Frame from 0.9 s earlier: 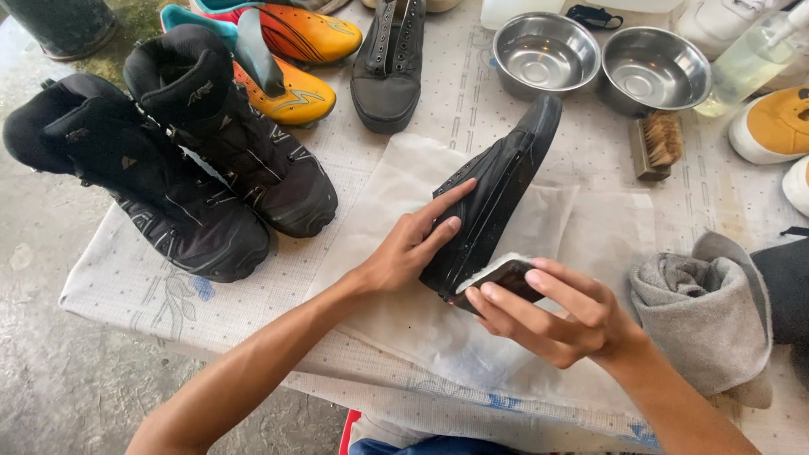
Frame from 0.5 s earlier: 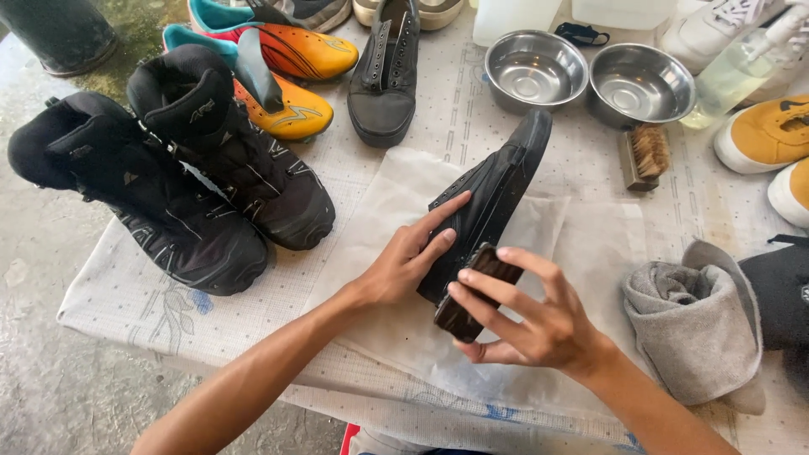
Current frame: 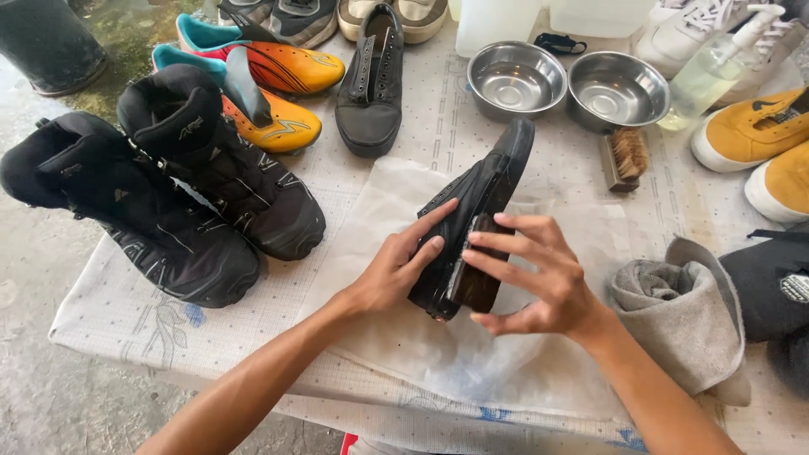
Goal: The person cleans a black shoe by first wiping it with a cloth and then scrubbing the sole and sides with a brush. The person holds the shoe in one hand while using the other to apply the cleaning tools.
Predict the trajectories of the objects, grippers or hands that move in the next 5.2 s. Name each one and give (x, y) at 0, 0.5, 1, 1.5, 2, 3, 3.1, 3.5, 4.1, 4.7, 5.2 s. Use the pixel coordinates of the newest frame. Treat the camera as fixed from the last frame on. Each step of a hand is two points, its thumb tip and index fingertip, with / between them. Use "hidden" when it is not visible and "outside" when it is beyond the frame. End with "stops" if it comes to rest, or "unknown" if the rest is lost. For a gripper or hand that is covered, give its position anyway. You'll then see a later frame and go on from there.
dark rectangular scrub brush: (480, 264) (490, 241) (499, 224) (500, 232) (489, 248) (470, 283) (489, 258) (473, 293) (480, 285) (491, 241) (489, 241)
right hand: (466, 316)/(465, 258) (464, 289)/(469, 233) (473, 263)/(487, 207) (477, 273)/(485, 216) (468, 291)/(470, 240) (455, 323)/(449, 283) (465, 296)/(462, 252) (460, 340)/(458, 297) (465, 325)/(459, 287) (473, 285)/(473, 233) (471, 291)/(468, 239)

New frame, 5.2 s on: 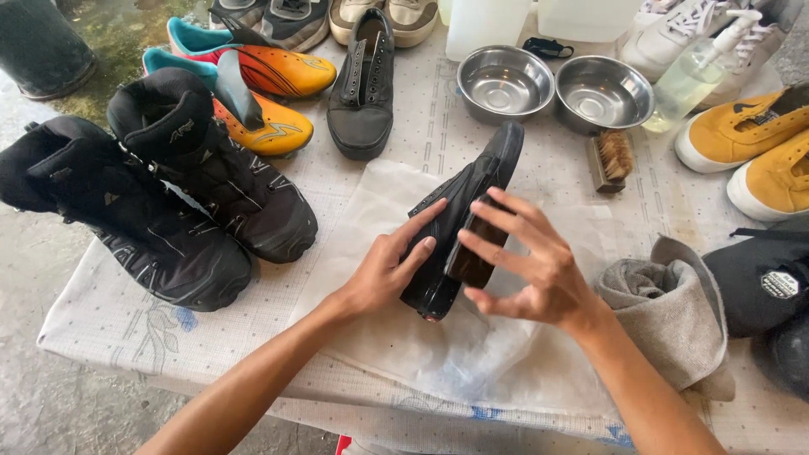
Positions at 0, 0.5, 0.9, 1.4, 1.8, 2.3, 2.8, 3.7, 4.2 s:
dark rectangular scrub brush: (478, 243) (485, 226) (480, 239) (473, 246) (479, 243) (483, 235) (484, 222) (475, 252) (493, 218)
right hand: (461, 292)/(456, 241) (468, 270)/(465, 220) (468, 285)/(460, 234) (454, 294)/(450, 239) (464, 292)/(458, 238) (470, 283)/(459, 231) (467, 269)/(461, 219) (454, 297)/(448, 247) (471, 260)/(472, 211)

